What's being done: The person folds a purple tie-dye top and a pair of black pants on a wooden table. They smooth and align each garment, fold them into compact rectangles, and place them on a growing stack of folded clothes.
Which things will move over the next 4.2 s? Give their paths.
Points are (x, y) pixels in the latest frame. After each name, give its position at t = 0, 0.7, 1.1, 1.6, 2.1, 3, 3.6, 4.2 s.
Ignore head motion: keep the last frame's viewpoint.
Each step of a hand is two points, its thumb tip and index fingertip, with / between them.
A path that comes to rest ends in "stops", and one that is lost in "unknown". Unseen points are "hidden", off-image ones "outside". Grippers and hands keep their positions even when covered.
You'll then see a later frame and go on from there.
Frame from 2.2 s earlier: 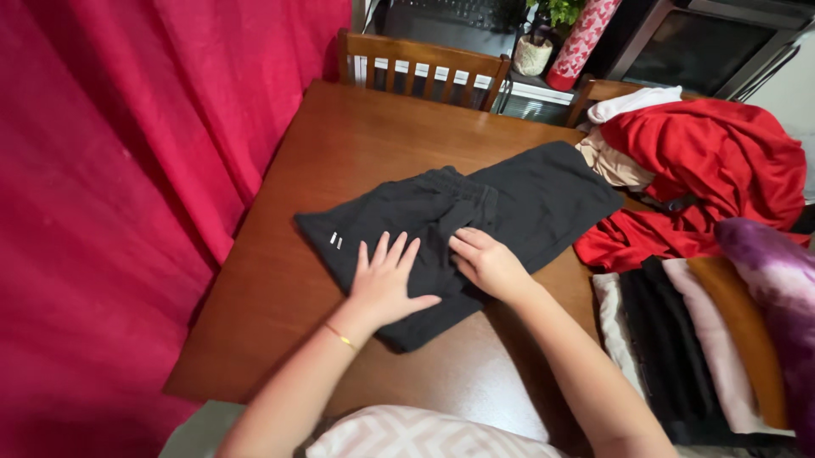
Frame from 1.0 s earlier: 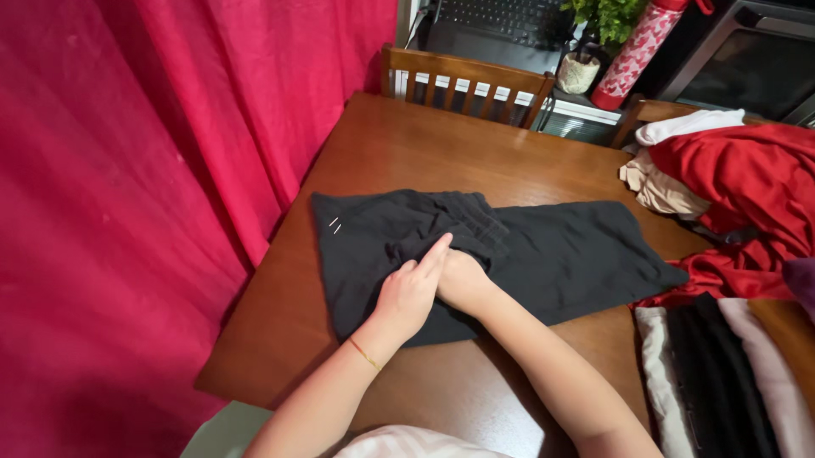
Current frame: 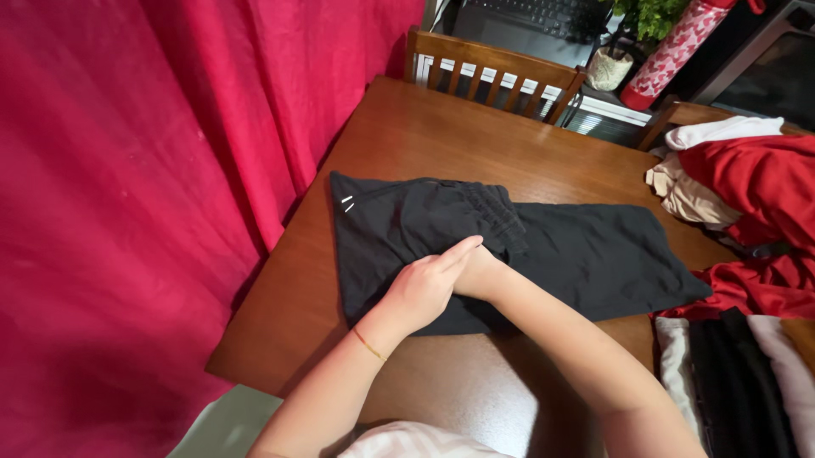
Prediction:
black drawstring pants: (494, 252) (494, 255) (493, 258) (495, 260) (492, 260) (485, 266) (480, 271) (486, 276)
left hand: (454, 270)/(477, 241) (369, 223)/(361, 206) (361, 225)/(354, 207) (379, 244)/(360, 237) (368, 248)/(358, 252) (369, 251)/(360, 254) (391, 328)/(372, 308) (366, 346)/(353, 322)
right hand: (439, 268)/(436, 264) (428, 276)/(426, 269) (420, 285)/(416, 277) (415, 287)/(408, 279) (426, 286)/(424, 277) (475, 254)/(469, 260) (505, 246)/(510, 244) (505, 237)/(514, 249)

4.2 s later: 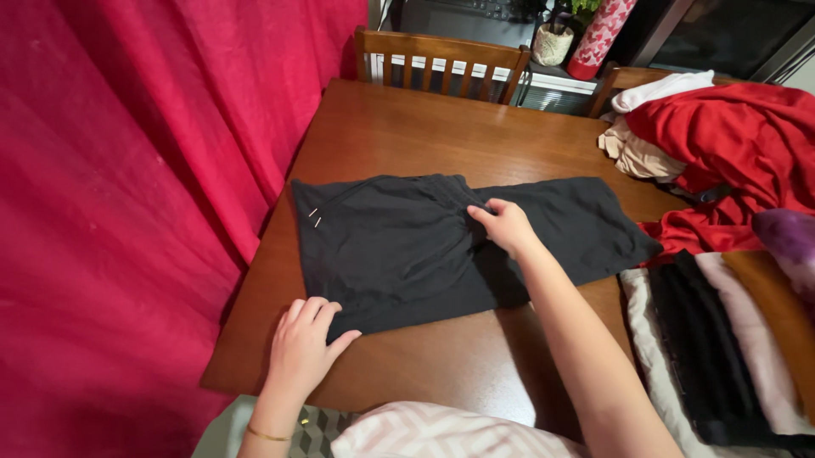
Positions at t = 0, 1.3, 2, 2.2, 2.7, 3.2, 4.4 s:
black drawstring pants: (458, 248) (420, 225) (470, 269) (474, 268) (476, 276) (470, 286) (471, 287)
left hand: (353, 332)/(337, 311) (306, 316)/(281, 285) (334, 324)/(343, 280) (330, 324)/(350, 282) (333, 323)/(349, 280) (327, 319)/(348, 285) (377, 287)/(361, 248)
right hand: (472, 210)/(482, 220) (461, 157)/(440, 102) (571, 277)/(571, 235) (583, 269)/(583, 224) (599, 299)/(606, 255) (593, 326)/(607, 285) (486, 313)/(501, 267)

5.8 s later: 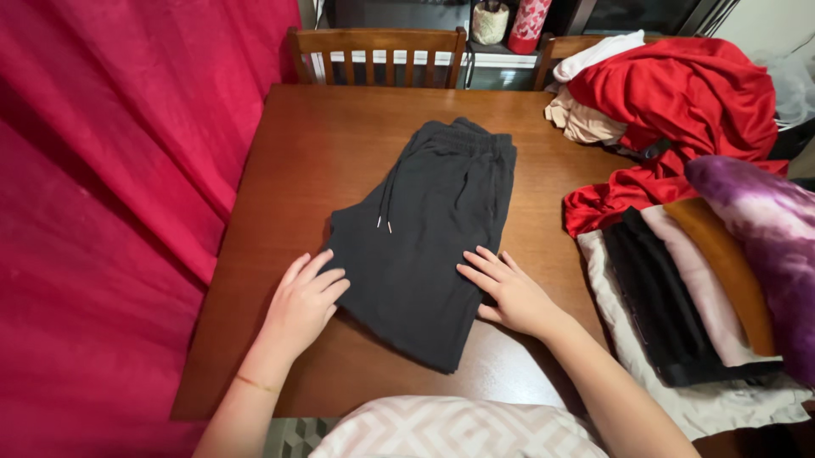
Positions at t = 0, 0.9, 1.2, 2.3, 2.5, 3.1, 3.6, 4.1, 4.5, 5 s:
black drawstring pants: (427, 242) (420, 251) (413, 214) stops
left hand: (332, 305)/(346, 283) (359, 296)/(357, 288) (348, 172)/(343, 186) (419, 223)/(418, 205) (419, 226)/(405, 197) (387, 218)/(351, 184) (379, 213)/(351, 185) stops
right hand: (481, 312)/(462, 268) (487, 289)/(473, 274) (478, 215)/(471, 216) (423, 226)/(411, 203) (416, 225)/(410, 193) (411, 208)/(404, 179) (428, 178)/(435, 150) (439, 208)/(429, 198) (420, 209)/(436, 185) (430, 191)/(427, 174)

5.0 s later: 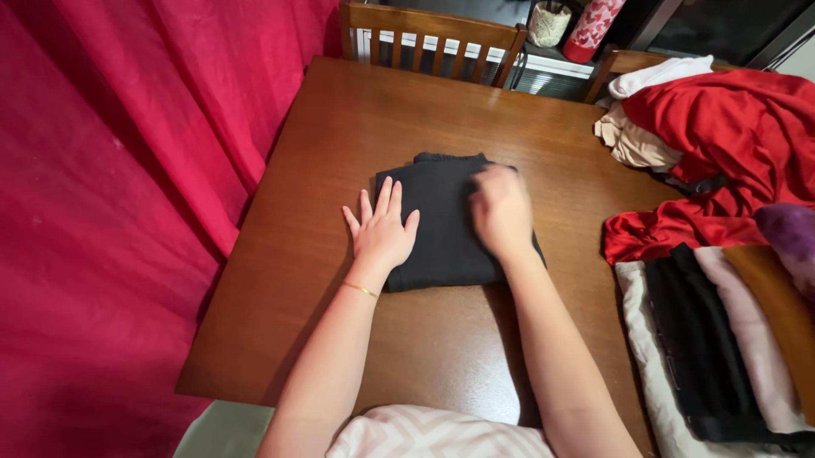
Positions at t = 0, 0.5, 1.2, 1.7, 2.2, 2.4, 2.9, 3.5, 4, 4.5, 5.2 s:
black drawstring pants: (451, 224) (453, 223) (458, 224) (455, 179) (462, 218) (460, 234) (468, 232) (461, 235) (455, 237) (455, 229) (451, 226)
left hand: (415, 213)/(394, 182) (416, 213)/(396, 182) (366, 212)/(358, 202) (369, 217)/(381, 227) (400, 208)/(361, 175) (396, 212)/(363, 184) (411, 238)/(396, 245) (410, 242)/(396, 226) (409, 206)/(405, 189) (414, 217)/(400, 191) (433, 231)/(418, 195)
right hand: (477, 200)/(478, 182) (503, 202)/(534, 188) (441, 277)/(429, 238) (476, 178)/(473, 165) (524, 241)/(512, 234) (538, 264)/(528, 277) (545, 256)/(552, 265) (517, 224)/(514, 207) (512, 213)/(510, 191) (507, 210)/(521, 178) (470, 224)/(485, 186)

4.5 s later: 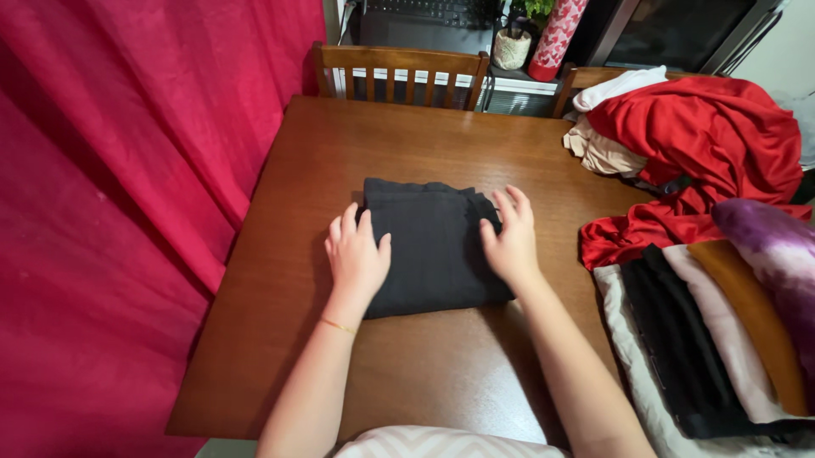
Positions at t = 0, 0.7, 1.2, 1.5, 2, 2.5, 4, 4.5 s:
black drawstring pants: (430, 248) (428, 245) (432, 249) (430, 252) (397, 210) (398, 209) (494, 232) (564, 258)
left hand: (391, 240)/(375, 216) (410, 251)/(394, 219) (385, 253)/(347, 216) (388, 277)/(352, 225) (435, 276)/(423, 235) (348, 227)/(320, 213) (589, 284)/(575, 213) (474, 237)/(473, 214)
right hand: (478, 225)/(487, 194) (446, 242)/(457, 204) (492, 232)/(506, 219) (489, 288)/(496, 231) (443, 263)/(468, 225) (458, 230)/(482, 217) (582, 232)/(527, 201) (647, 260)/(592, 226)

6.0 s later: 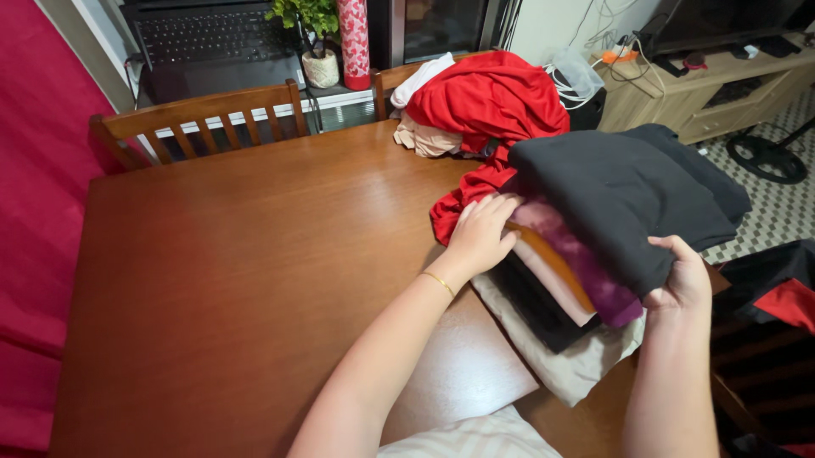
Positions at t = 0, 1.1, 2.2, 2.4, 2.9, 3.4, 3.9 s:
black drawstring pants: (611, 197) (586, 217) (392, 201) (314, 211) (290, 230) (307, 225) (257, 207)
stack of folded clothes with purple tie-dye top: (570, 270) (537, 285) (378, 286) (313, 302) (278, 346) (286, 330) (244, 304)
left hand: (516, 236)/(517, 198) (477, 272)/(459, 233) (331, 293)/(304, 266) (278, 327)/(244, 300) (239, 222)/(220, 188) (317, 240)/(302, 199) (295, 280)/(295, 208)
right hand: (655, 238)/(637, 229) (558, 249)/(550, 219) (390, 242)/(373, 216) (326, 247)/(306, 236) (309, 260)/(289, 244) (401, 364)/(403, 291) (360, 316)/(350, 268)

